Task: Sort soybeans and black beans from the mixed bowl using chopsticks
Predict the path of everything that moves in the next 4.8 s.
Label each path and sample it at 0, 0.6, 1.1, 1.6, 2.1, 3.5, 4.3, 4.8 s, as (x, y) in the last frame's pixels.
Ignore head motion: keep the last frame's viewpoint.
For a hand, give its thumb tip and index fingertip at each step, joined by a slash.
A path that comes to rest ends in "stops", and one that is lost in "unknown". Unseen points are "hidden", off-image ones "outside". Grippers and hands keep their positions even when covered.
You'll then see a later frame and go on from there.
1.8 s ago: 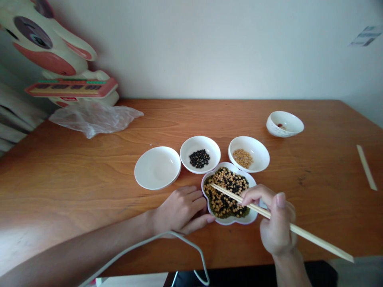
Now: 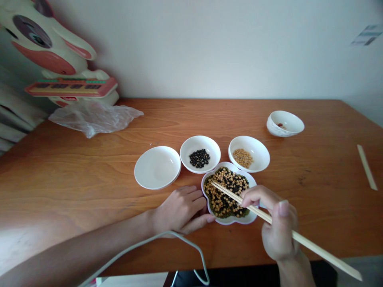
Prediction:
pair of wooden chopsticks: (278, 226) (272, 224) (272, 221) (274, 223) (275, 223) (270, 219) (269, 220) (271, 222)
right hand: (283, 205)/(245, 211) (264, 202)/(240, 209) (269, 198)/(241, 209) (277, 203)/(242, 208) (283, 205)/(242, 207) (278, 200)/(241, 204) (261, 196)/(239, 205) (282, 206)/(241, 208)

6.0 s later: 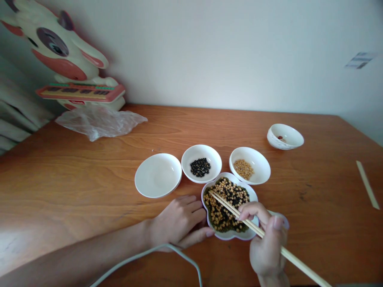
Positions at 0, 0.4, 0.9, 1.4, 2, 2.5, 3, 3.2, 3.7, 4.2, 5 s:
pair of wooden chopsticks: (269, 241) (271, 241) (268, 243) (262, 243) (273, 240) (314, 237) (268, 253) (271, 251) (263, 250) (266, 252) (271, 248)
left hand: (213, 234)/(202, 227) (214, 233)/(202, 226) (214, 234)/(202, 228) (214, 235)/(204, 227) (211, 226)/(201, 229) (207, 203)/(198, 225) (210, 211)/(196, 224) (210, 215)/(196, 226) stops
right hand: (278, 222)/(240, 222) (287, 230)/(245, 226) (312, 256)/(245, 227) (282, 238)/(239, 226) (344, 279)/(268, 241) (358, 244)/(287, 211) (281, 256)/(250, 238) (280, 244)/(247, 235) (256, 229)/(239, 231) (269, 240)/(242, 236) (284, 244)/(246, 229)

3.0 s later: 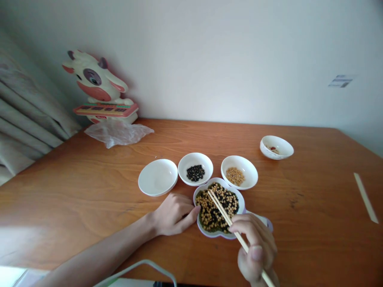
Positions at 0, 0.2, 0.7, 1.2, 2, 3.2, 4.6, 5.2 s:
pair of wooden chopsticks: (245, 247) (248, 246) (241, 245) (244, 247) (248, 244) (259, 247) (245, 248) (245, 247)
right hand: (254, 248)/(232, 235) (254, 238)/(230, 233) (237, 227)/(223, 229) (246, 235)/(226, 234) (257, 238)/(231, 228) (280, 248)/(245, 233) (247, 232)/(226, 229) (250, 233)/(226, 227)

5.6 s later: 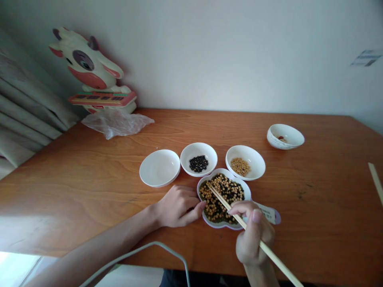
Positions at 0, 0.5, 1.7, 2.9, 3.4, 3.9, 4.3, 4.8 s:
pair of wooden chopsticks: (255, 237) (256, 239) (256, 239) (256, 240) (260, 244) (264, 245) (266, 249) (276, 250)
right hand: (254, 215)/(232, 215) (260, 222)/(232, 217) (253, 216)/(233, 217) (254, 218)/(233, 218) (267, 229)/(238, 223) (281, 238)/(244, 226) (285, 245)/(245, 229) (298, 248)/(252, 229)

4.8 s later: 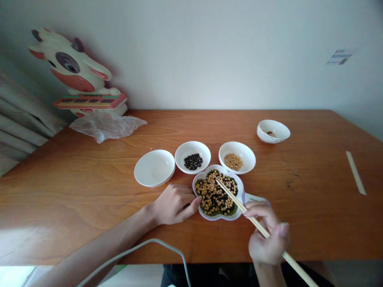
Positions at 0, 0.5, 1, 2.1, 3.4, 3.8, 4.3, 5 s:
pair of wooden chopsticks: (267, 234) (260, 236) (262, 238) (258, 237) (269, 233) (256, 230) (246, 223) (240, 217)
right hand: (285, 229)/(246, 218) (277, 231)/(240, 221) (291, 244)/(244, 224) (261, 219)/(238, 220) (287, 231)/(247, 221) (267, 229)/(238, 220) (262, 229)/(236, 219) (264, 227)/(235, 220)

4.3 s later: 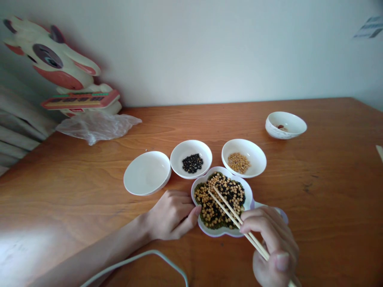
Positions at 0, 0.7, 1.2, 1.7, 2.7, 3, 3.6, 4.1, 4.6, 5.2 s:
pair of wooden chopsticks: (259, 247) (250, 238) (253, 243) (275, 248) (286, 253) (306, 248) (282, 252) (275, 260) (280, 260) (292, 264)
right hand: (283, 262)/(244, 238) (286, 260)/(244, 238) (290, 263)/(245, 240) (316, 265)/(259, 234) outside/(268, 241) (381, 284)/(289, 228) (324, 264)/(259, 233) (304, 272)/(251, 240) (314, 272)/(255, 240) outside/(269, 242)

